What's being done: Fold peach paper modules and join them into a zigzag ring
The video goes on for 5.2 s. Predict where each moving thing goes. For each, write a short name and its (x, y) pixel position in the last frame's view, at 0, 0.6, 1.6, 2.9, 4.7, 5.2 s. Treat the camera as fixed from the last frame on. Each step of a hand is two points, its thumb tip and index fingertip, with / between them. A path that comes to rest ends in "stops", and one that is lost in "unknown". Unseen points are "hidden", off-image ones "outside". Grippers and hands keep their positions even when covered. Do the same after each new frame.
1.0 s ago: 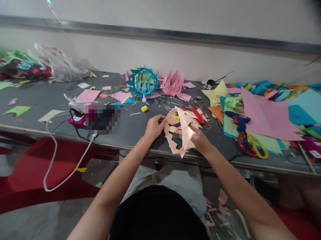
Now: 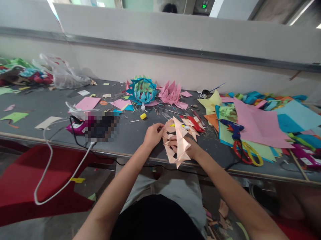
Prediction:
right hand: (173, 148)/(168, 144) (173, 148)/(168, 146) (175, 142)/(171, 138) (172, 141)/(170, 142) unknown

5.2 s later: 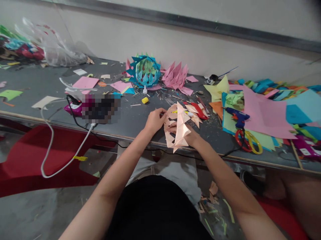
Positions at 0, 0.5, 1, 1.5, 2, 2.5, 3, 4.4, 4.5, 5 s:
peach paper zigzag ring: (177, 127) (176, 127) (172, 125) stops

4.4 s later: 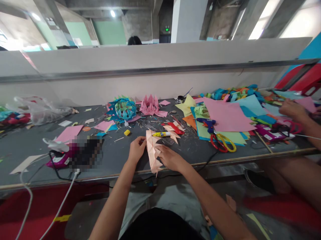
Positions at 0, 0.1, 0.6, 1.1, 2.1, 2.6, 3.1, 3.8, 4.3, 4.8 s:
left hand: (147, 143)/(148, 141) (146, 143)/(148, 141) (146, 142)/(148, 141) (146, 142)/(149, 142) (147, 142)/(149, 141) (148, 143)/(149, 141) (152, 153)/(151, 142) (153, 153)/(152, 146) (154, 154)/(153, 143) (152, 154)/(152, 141)

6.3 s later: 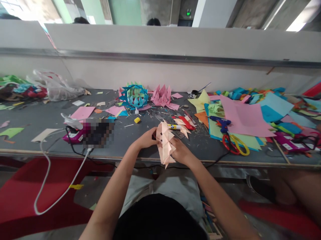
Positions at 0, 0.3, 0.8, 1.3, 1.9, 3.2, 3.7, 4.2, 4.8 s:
peach paper zigzag ring: (165, 143) (165, 144) (165, 143) (167, 142) (167, 142) (169, 143) (174, 139) (167, 144) (172, 146)
left hand: (161, 143)/(161, 133) (161, 143)/(162, 132) (161, 145)/(164, 131) (161, 144)/(164, 132) (163, 144)/(164, 131) (157, 128)/(155, 125) (161, 132)/(159, 132) (161, 138)/(161, 131) (161, 139)/(162, 130)

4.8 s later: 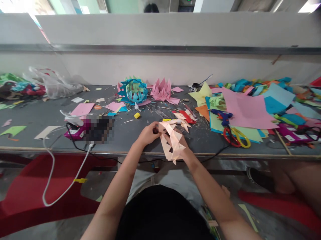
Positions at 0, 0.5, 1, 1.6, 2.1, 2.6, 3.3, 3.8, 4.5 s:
peach paper zigzag ring: (172, 140) (175, 149) (168, 141) (167, 140) (173, 136) (174, 137) (174, 138) (174, 137) (170, 136)
blue hot glue gun: (223, 117) (223, 117) (223, 117) (223, 114) (194, 122) (177, 129) (179, 128) (183, 127) (228, 115)
left hand: (161, 133)/(162, 125) (161, 135)/(163, 128) (158, 128)/(159, 124) (155, 129)/(153, 121) (156, 128)/(155, 125) (158, 129)/(157, 127) (158, 129)/(157, 127) (158, 130)/(157, 127) (156, 128)/(156, 126)

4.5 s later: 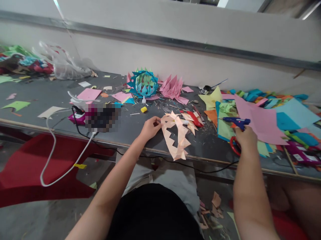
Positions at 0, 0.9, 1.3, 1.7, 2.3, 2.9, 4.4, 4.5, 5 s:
folded peach paper module: hidden (202, 131) (195, 140) (188, 141) (173, 132) hidden hidden hidden hidden
right hand: (236, 126)/(237, 126) (200, 129)/(201, 126) (194, 140)/(195, 141) (189, 140)/(190, 138) (176, 136)/(172, 133) (171, 135)/(167, 137) (167, 136)/(164, 137) (168, 137)/(164, 137) (170, 138)/(165, 137)

